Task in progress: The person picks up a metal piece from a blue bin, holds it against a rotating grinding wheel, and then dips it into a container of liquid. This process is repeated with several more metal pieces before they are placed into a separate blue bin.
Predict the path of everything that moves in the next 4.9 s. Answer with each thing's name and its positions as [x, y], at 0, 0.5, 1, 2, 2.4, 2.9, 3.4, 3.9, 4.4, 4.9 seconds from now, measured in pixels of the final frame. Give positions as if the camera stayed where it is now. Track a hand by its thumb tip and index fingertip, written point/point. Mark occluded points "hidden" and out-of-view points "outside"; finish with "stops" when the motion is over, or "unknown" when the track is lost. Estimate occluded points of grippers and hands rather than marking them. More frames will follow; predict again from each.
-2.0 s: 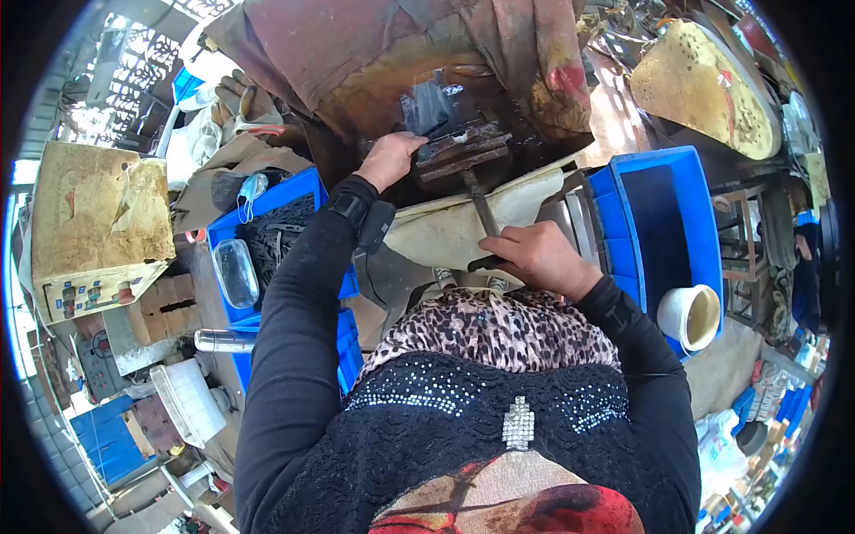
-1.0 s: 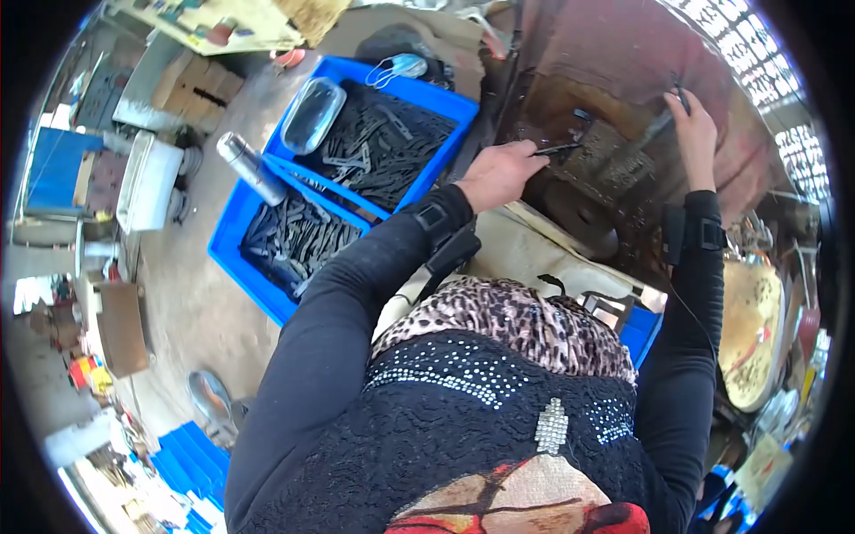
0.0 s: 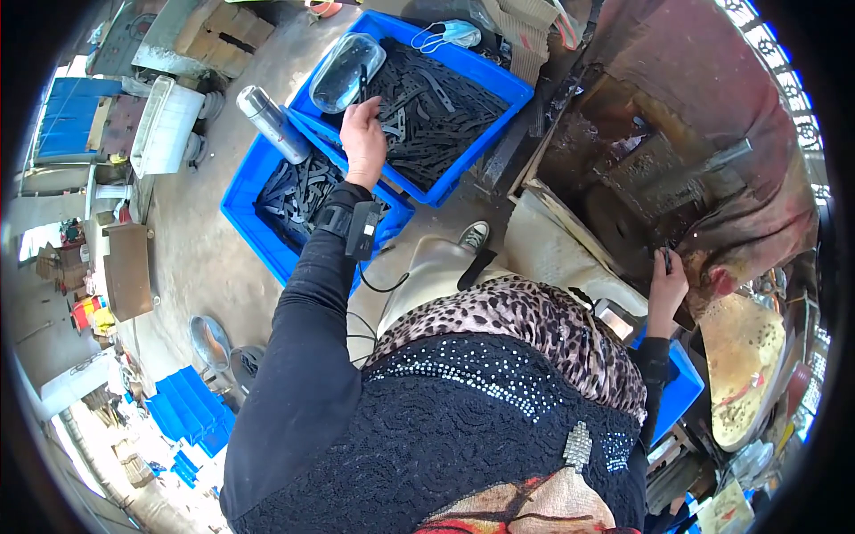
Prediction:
bunch of dark metal blades: [667, 260] [665, 259] [666, 257] [666, 254] [665, 254] [661, 253] [662, 250] [663, 255] [682, 250] [737, 205]
flat dark metal blade: [362, 87] [312, 107] hidden hidden hidden hidden hidden hidden hidden hidden
flat gray metal blade blanks: hidden hidden hidden hidden hidden hidden hidden [307, 215] [393, 100] [626, 145]
left hand: [373, 118]/[381, 101] [327, 138]/[331, 119] [315, 196]/[317, 190] [335, 204]/[336, 184] [345, 201]/[349, 180] [338, 210]/[344, 201] [336, 222]/[339, 215] [309, 219]/[311, 220] [374, 131]/[380, 102] [590, 170]/[613, 155]
right hand: [661, 252]/[665, 250] [658, 252]/[662, 250] [657, 250]/[662, 248] [655, 250]/[660, 249] [656, 250]/[660, 249] [654, 247]/[658, 246] [653, 245]/[656, 243] [653, 248]/[659, 244] [678, 255]/[671, 230] [721, 210]/[712, 192]

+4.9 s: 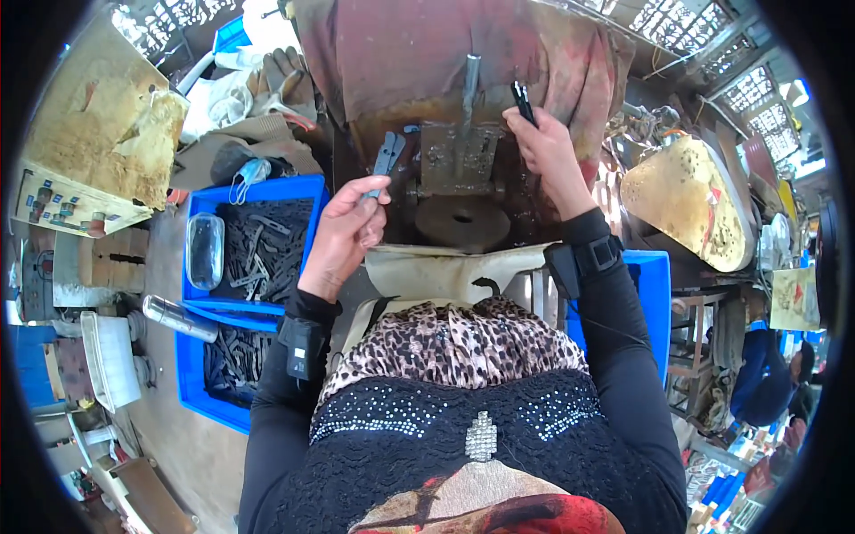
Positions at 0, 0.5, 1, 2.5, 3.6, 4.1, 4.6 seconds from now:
hinged metal clamp plate with lever handle: [462, 140] [462, 144] [465, 143] [457, 147] [456, 147] [456, 176] [480, 220]
bunch of dark metal blades: [525, 107] [467, 50] [465, 51] [456, 53] [459, 48] [489, 134] [479, 308]
flat gray metal blade blanks: [385, 163] [403, 174] [401, 181] [384, 186] hidden [385, 185] [417, 176]
left hand: [373, 204]/[382, 178] [389, 210]/[402, 201] [393, 211]/[403, 204] [385, 210]/[392, 205] unknown
right hand: [512, 126]/[499, 120] [460, 58]/[477, 58] [463, 59]/[480, 63] [464, 65]/[472, 68] [460, 58]/[471, 62] [479, 133]/[487, 129] [483, 303]/[483, 292]

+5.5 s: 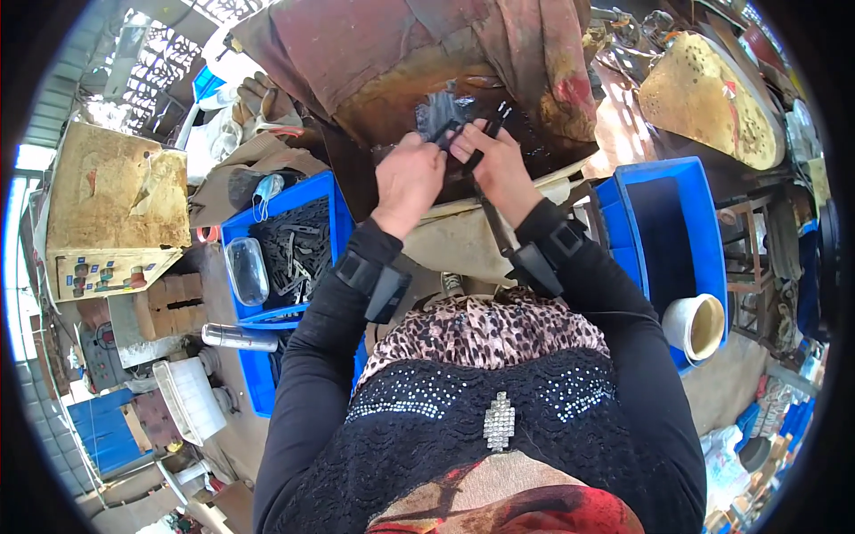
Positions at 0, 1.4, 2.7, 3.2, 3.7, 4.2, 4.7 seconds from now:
bunch of dark metal blades: [488, 133] [490, 130] [471, 117] [518, 225] [510, 250] [508, 253] [498, 268]
flat gray metal blade blanks: [442, 136] [446, 154] [425, 144] [444, 141] stops
left hand: [437, 155]/[427, 161] [433, 185]/[437, 148] [419, 161]/[433, 134] [423, 154]/[437, 144] [415, 163]/[440, 148] [417, 159]/[444, 145] [416, 160]/[438, 149]
right hand: [473, 132]/[475, 125] [479, 126]/[464, 135] [457, 126]/[460, 111] [504, 237]/[502, 214] [492, 270]/[490, 240] [492, 270]/[490, 242] [505, 269]/[492, 248]

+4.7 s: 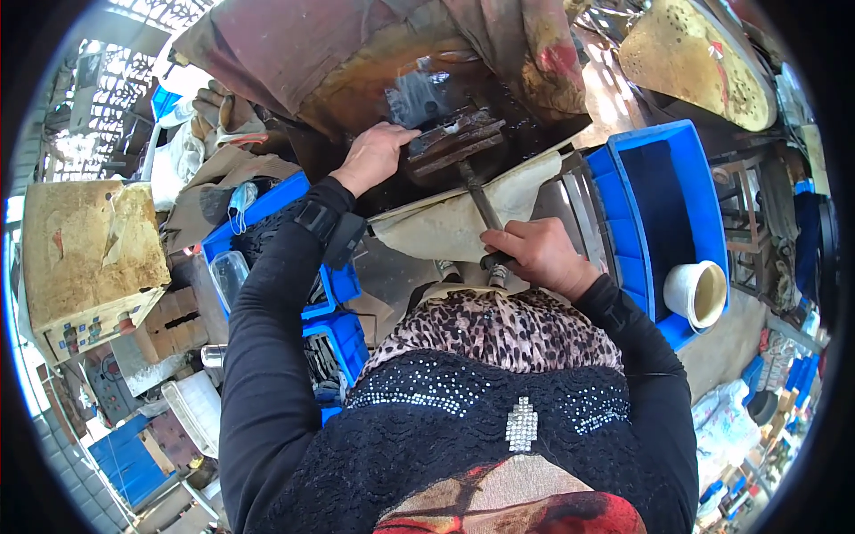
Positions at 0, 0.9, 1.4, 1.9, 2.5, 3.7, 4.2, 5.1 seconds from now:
hinged metal clamp plate with lever handle: [461, 158] [441, 76] [424, 80] stops
bunch of dark metal blades: [497, 259] outside [460, 12] [526, 122] [514, 156] [480, 113] [485, 111] hidden
flat gray metal blade blanks: [425, 129] [363, 131] [368, 144] [469, 108] [524, 97] [382, 149] [390, 154] [396, 157]
left hand: [395, 149]/[417, 134] [369, 175]/[379, 157] [369, 181]/[379, 168] [453, 141]/[468, 125] [505, 140]/[521, 132] [371, 186]/[380, 175] [381, 188]/[389, 181] [387, 187]/[395, 180]
right hand: [504, 259]/[489, 239] outside [450, 25]/[443, 14] [516, 137]/[496, 121] [501, 162]/[489, 167] [475, 133]/[481, 143] [482, 131]/[493, 140] unknown

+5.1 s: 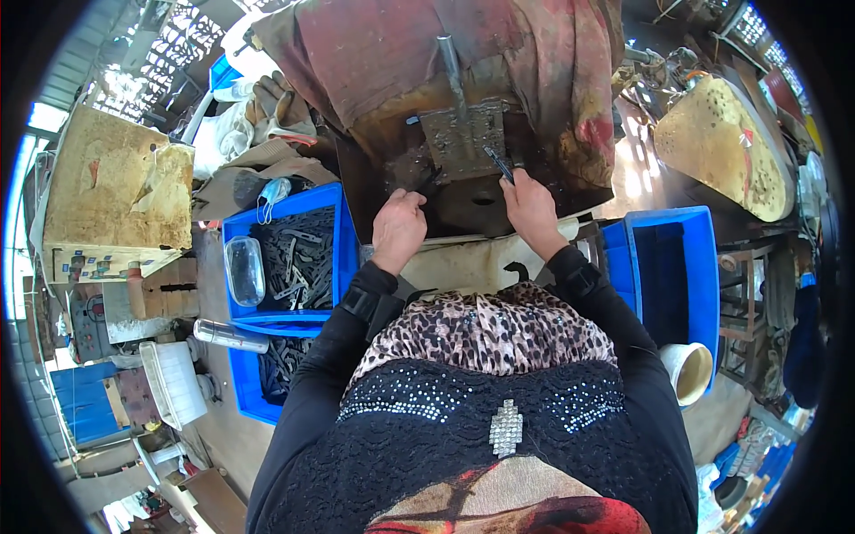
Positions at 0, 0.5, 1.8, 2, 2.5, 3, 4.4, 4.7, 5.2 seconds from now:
bunch of dark metal blades: hidden hidden [504, 165] [543, 108] [453, 27] [454, 25] [443, 23] [438, 24] [451, 39]
flat gray metal blade blanks: [427, 183] [427, 183] [429, 185] [434, 184] [438, 185] [444, 195] [437, 192] [433, 187] [415, 168]
left hand: [414, 207]/[422, 203] [415, 208]/[422, 203] [418, 209]/[423, 204] [422, 208]/[428, 204] [432, 211]/[435, 206] [437, 221]/[438, 217] [429, 213]/[430, 210] [426, 211]/[427, 209] [414, 195]/[419, 182]

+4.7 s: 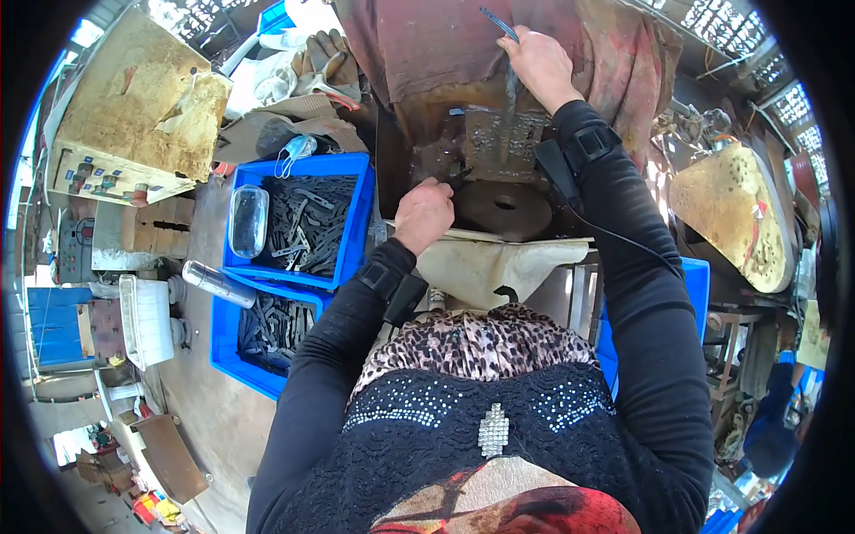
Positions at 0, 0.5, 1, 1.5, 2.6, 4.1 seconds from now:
hinged metal clamp plate with lever handle: [506, 128] [507, 131] [503, 183] [499, 192] [503, 204] [495, 196]
bunch of dark metal blades: [505, 28] [515, 45] [489, 248] [495, 264] [545, 173] [486, 280]
flat gray metal blade blanks: [458, 179] [446, 157] [446, 135] [445, 142] hidden [474, 161]
left hand: [447, 200]/[448, 198] [439, 182]/[447, 171] [433, 154]/[444, 143] [440, 164]/[437, 168] [485, 197]/[494, 186] [442, 166]/[465, 160]
right hand: [499, 39]/[514, 40] [510, 58]/[523, 57] [508, 255]/[507, 242] [500, 272]/[501, 259] [539, 167]/[534, 162] [496, 289]/[492, 270]

